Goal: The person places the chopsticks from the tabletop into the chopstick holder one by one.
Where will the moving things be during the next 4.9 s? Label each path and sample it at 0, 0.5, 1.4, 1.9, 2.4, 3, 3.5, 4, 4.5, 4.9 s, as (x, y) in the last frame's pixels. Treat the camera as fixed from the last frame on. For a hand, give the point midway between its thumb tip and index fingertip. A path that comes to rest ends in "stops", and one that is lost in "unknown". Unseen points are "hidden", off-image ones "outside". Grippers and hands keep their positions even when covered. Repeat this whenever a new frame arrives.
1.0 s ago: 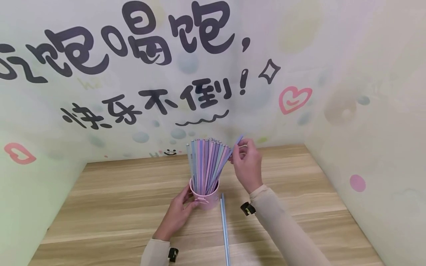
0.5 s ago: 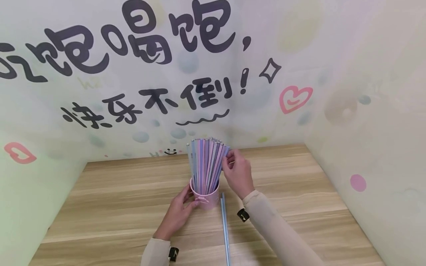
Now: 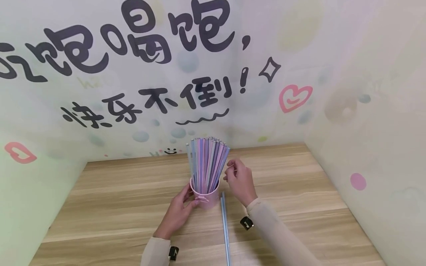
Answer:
light blue chopstick: (226, 228) (226, 228) (232, 230) (236, 229) (234, 179) (229, 155) (222, 168) (220, 172) hidden hidden
right hand: (227, 166) (227, 195) (228, 206) (229, 201) (239, 160) (241, 138) (228, 153) (226, 158) (226, 173) (223, 204)

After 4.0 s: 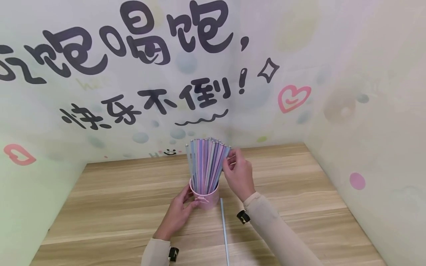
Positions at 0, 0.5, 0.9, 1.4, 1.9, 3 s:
light blue chopstick: (225, 233) (225, 233) (225, 233) (226, 233) (234, 229) (228, 158)
right hand: (225, 159) (225, 173) (222, 204) (223, 210) (229, 201) (243, 133)

